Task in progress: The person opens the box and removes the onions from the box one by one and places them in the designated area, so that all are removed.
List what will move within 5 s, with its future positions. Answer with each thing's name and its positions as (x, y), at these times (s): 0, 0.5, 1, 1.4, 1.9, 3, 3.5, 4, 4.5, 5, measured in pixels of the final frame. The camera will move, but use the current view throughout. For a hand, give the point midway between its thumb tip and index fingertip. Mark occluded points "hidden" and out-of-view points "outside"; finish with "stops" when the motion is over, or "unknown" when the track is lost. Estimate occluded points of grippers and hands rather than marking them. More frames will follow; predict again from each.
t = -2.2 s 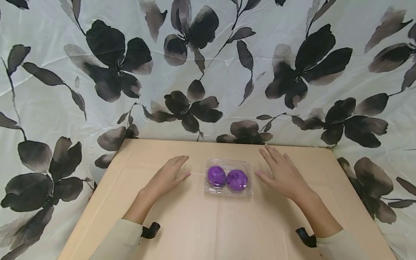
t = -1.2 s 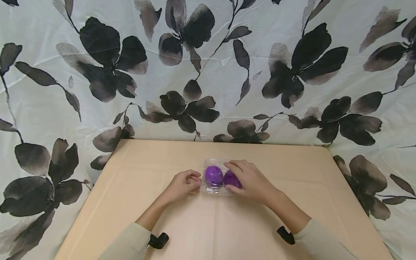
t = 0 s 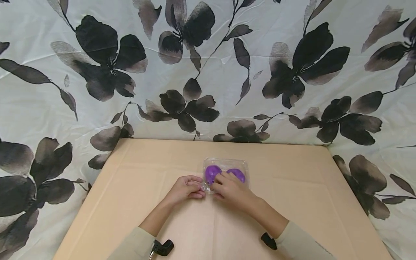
right hand: (212, 194) (209, 194) (210, 193) (211, 192) (211, 189) (211, 190) (211, 190) (211, 191) (213, 187) (218, 178)

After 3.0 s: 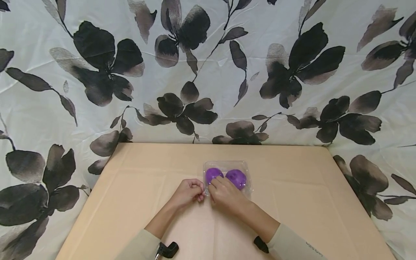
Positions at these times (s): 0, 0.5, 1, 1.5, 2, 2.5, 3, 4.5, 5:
right hand: (210, 192) (209, 193) (210, 193) (212, 190) (216, 180) (221, 165) (224, 152) (240, 136) (239, 151)

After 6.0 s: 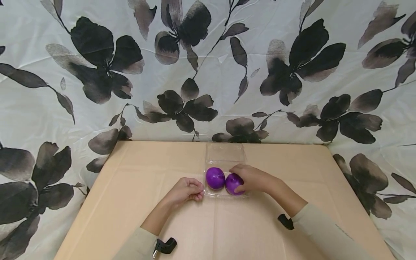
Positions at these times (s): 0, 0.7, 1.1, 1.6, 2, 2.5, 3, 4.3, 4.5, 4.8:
purple onion: (236, 184) (236, 184) (242, 175) (263, 163) (283, 157) (308, 161) (316, 167) stops
right hand: (231, 182) (230, 184) (237, 175) (259, 162) (281, 154) (308, 157) (319, 161) (319, 161) (320, 161) (320, 157)

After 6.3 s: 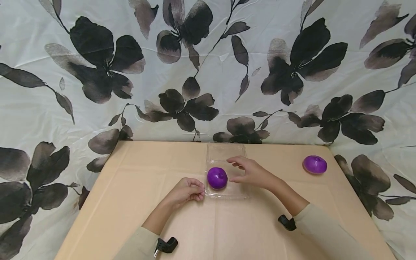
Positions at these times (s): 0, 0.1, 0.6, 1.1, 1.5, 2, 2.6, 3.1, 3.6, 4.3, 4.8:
purple onion: (217, 178) (217, 178) (217, 177) (217, 180) (217, 180) (222, 175) (251, 159) (275, 156) (283, 159) stops
right hand: (228, 171) (224, 173) (217, 177) (213, 181) (213, 182) (218, 177) (248, 160) (273, 155) (282, 157) stops

